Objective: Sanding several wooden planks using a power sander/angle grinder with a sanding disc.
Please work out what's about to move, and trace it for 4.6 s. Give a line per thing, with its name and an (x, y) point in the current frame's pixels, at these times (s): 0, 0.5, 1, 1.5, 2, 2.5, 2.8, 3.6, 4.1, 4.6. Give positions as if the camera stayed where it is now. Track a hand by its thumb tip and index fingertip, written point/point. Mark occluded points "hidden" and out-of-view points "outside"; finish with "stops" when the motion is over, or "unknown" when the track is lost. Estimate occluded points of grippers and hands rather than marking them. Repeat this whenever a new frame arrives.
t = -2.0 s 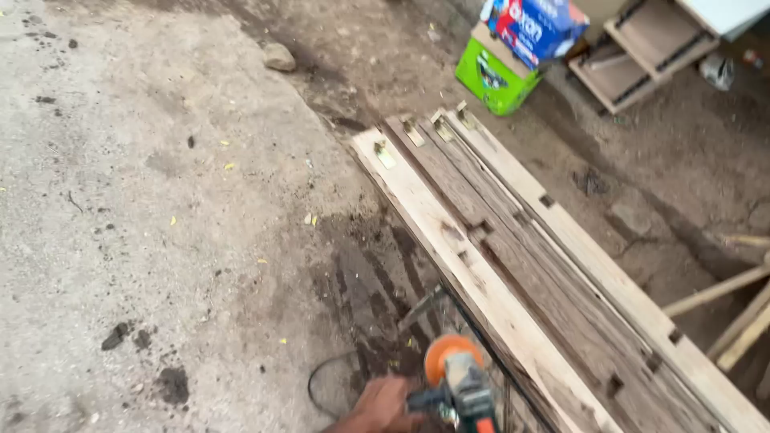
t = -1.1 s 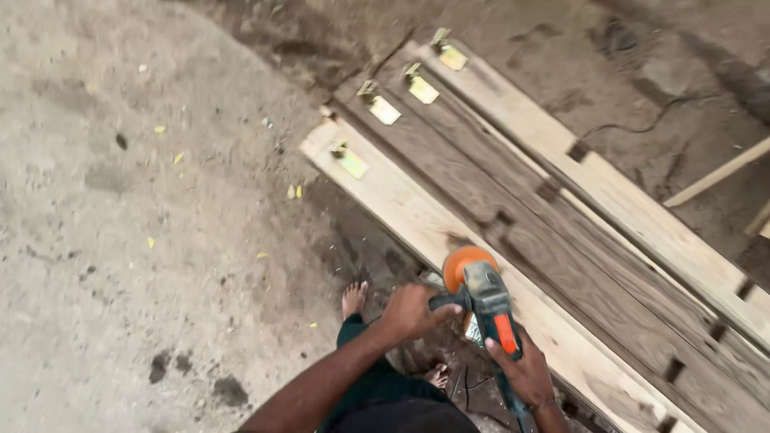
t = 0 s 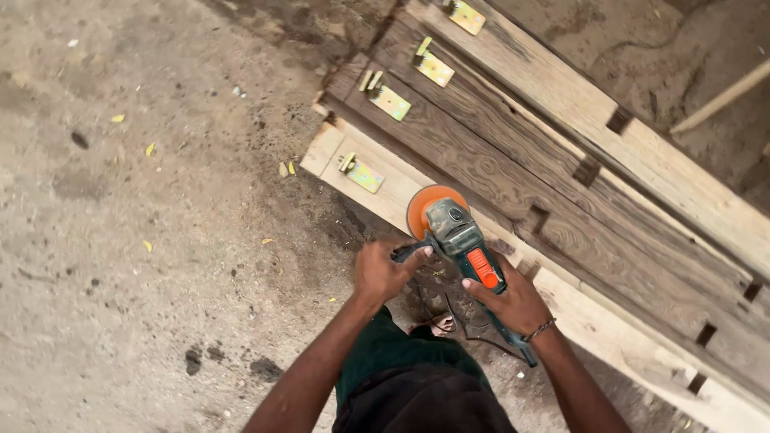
angle grinder with orange sanding disc: (463, 241) (515, 277) (492, 267) (415, 230) (419, 241) (477, 284) (496, 301) (536, 341) (429, 236) (491, 268)
left hand: (430, 254)/(413, 245) (483, 281)/(467, 268) (460, 269)/(447, 258) (378, 244)/(363, 234) (382, 253)/(370, 245) (440, 287)/(427, 275) (464, 301)/(450, 289) (507, 330)/(494, 315) (395, 239)/(388, 230) (458, 265)/(445, 256)
right hand: (465, 284)/(481, 249) (508, 319)/(526, 292) (488, 307)/(504, 282) (425, 283)/(439, 239) (429, 294)/(445, 254) (478, 340)/(495, 297) (496, 357)/(515, 317) (522, 389)/(534, 364) (444, 295)/(457, 259) (499, 327)/(513, 292)

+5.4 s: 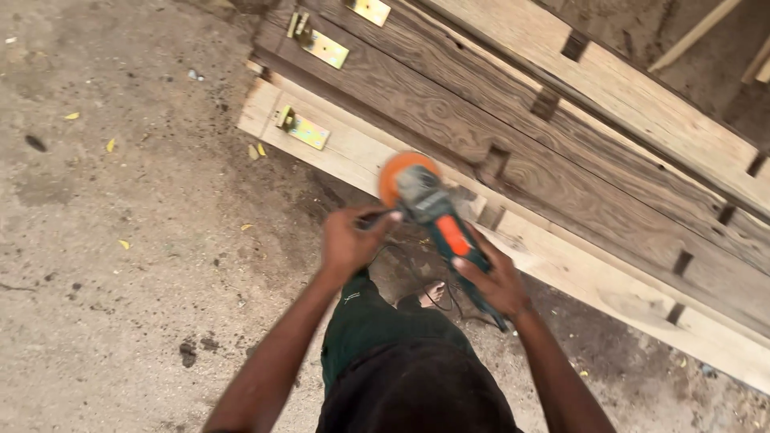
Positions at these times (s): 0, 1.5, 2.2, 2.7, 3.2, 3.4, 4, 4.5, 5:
angle grinder with orange sanding disc: (433, 208) (626, 325) (570, 291) (621, 325) (661, 344) (681, 353) (564, 281) (606, 323) (644, 345)
left hand: (398, 221)/(388, 213) (608, 315)/(592, 302) (545, 295)/(529, 282) (605, 324)/(583, 312) (654, 338)/(631, 320) (662, 344)/(640, 324) (546, 289)/(531, 278) (590, 324)/(569, 314) (630, 347)/(608, 334)
right hand: (457, 262)/(469, 223) (617, 380)/(623, 350) (585, 349)/(586, 309) (628, 383)/(631, 346) (658, 399)/(657, 364) (676, 407)/(674, 376) (578, 338)/(581, 300) (618, 379)/(621, 346) (658, 402)/(654, 367)

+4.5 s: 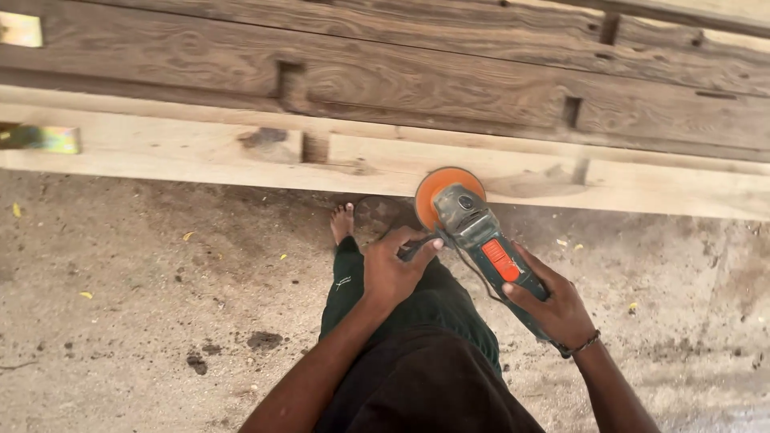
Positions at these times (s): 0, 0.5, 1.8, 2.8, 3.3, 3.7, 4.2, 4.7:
angle grinder with orange sanding disc: (478, 231) (534, 239) (412, 206) (559, 227) (672, 248) (523, 209) (632, 231) (698, 234)
left hand: (440, 243)/(427, 237) (498, 251)/(482, 243) (383, 229)/(372, 225) (526, 234)/(502, 223) (644, 239)/(611, 221) (504, 226)/(492, 219) (603, 233)/(580, 229) (675, 229)/(640, 210)
right hand: (508, 288)/(520, 246) (563, 298)/(569, 256) (456, 256)/(454, 207) (580, 278)/(578, 237) (672, 298)/(660, 267) (549, 264)/(545, 231) (643, 284)/(641, 247) (698, 287)/(682, 266)

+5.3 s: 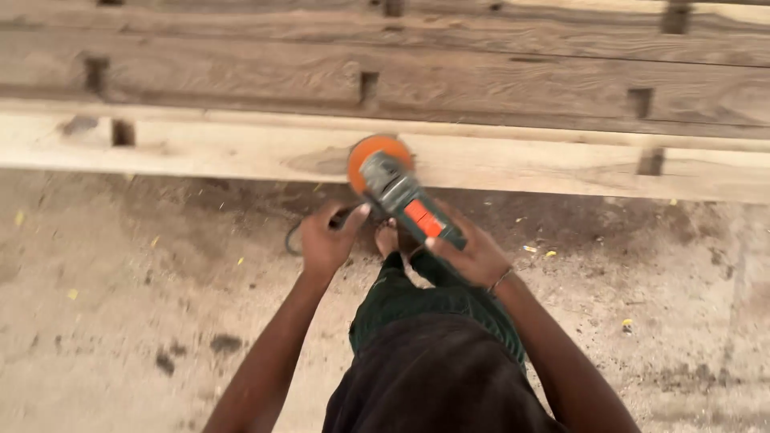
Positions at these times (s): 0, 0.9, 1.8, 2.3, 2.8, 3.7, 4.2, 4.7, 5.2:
angle grinder with orange sanding disc: (401, 195) (600, 228) (447, 201) (534, 206) (621, 223) (511, 220) (593, 230) (624, 247) (579, 227)
left hand: (367, 212)/(358, 207) (565, 226)/(544, 218) (420, 215)/(409, 210) (500, 211)/(482, 211) (592, 223)/(567, 213) (478, 238)/(464, 231) (563, 233)/(542, 231) (595, 242)/(568, 228) (544, 217)/(532, 211)
right hand: (434, 246)/(442, 204) (617, 283)/(615, 247) (486, 250)/(487, 206) (556, 256)/(562, 222) (627, 279)/(626, 251) (542, 272)/(541, 229) (617, 286)/(621, 249) (628, 302)/(631, 270) (595, 291)/(597, 259)

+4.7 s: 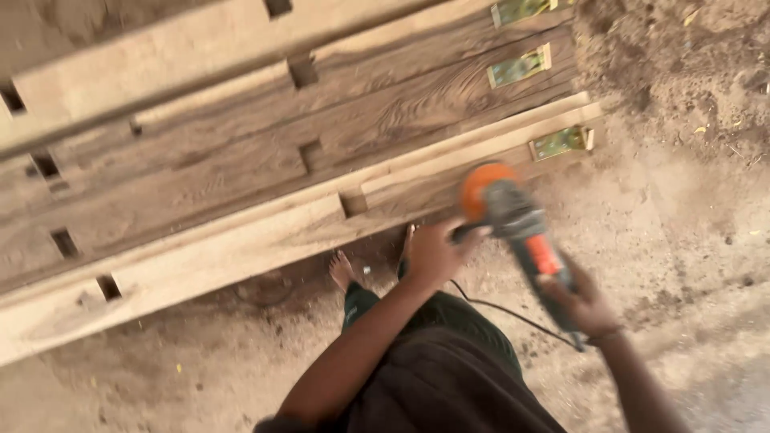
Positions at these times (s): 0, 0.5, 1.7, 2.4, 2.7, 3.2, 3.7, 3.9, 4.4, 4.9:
angle grinder with orange sanding disc: (521, 225) (465, 221) (497, 196) (432, 200) (516, 196) (559, 204) (488, 208) (443, 208) (343, 223) (327, 270)
left hand: (482, 233)/(465, 221) (426, 224)/(418, 219) (465, 187)/(446, 186) (389, 204)/(382, 204) (482, 189)/(464, 186) (533, 196)/(509, 193) (463, 205)/(440, 201) (414, 213)/(393, 211) (303, 239)/(287, 242) (279, 307)/(265, 296)
right hand: (540, 279)/(543, 241) (491, 282)/(501, 243) (507, 252)/(511, 223) (457, 263)/(466, 223) (526, 256)/(535, 223) (563, 260)/(565, 233) (502, 261)/(505, 231) (462, 261)/(468, 227) (371, 275)/(379, 233) (351, 294)/(347, 266)

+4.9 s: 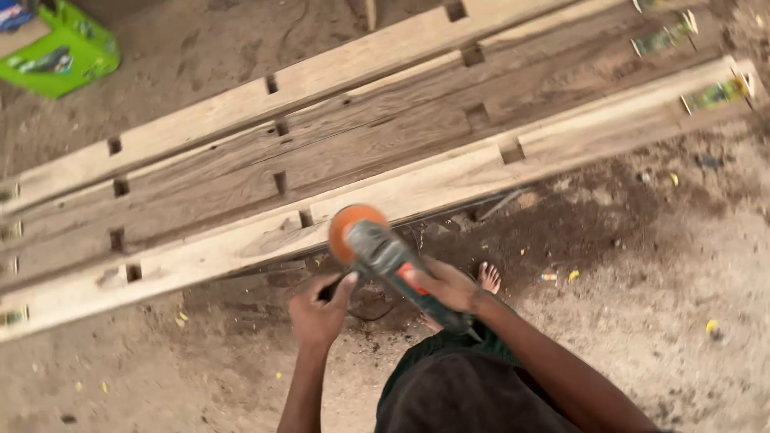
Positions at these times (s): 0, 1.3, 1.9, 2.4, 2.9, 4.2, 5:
angle grinder with orange sanding disc: (390, 257) (648, 279) (631, 340) (610, 348) (608, 346) (629, 347) (634, 322)
pale notched wooden plank with metal brackets: (308, 224) (308, 224) (329, 244) (327, 255) (329, 260) (345, 235) (328, 230)
left hand: (352, 278)/(341, 273) (327, 270)/(336, 236) (347, 279)/(353, 253) (347, 291)/(351, 253) (345, 304)/(352, 253) (356, 251)/(322, 243) (373, 249)/(340, 224)
right hand: (410, 276)/(406, 264) (610, 311)/(597, 297) (580, 345)/(592, 329) (563, 353)/(584, 337) (563, 351)/(579, 336) (586, 351)/(593, 338) (587, 334)/(597, 316)

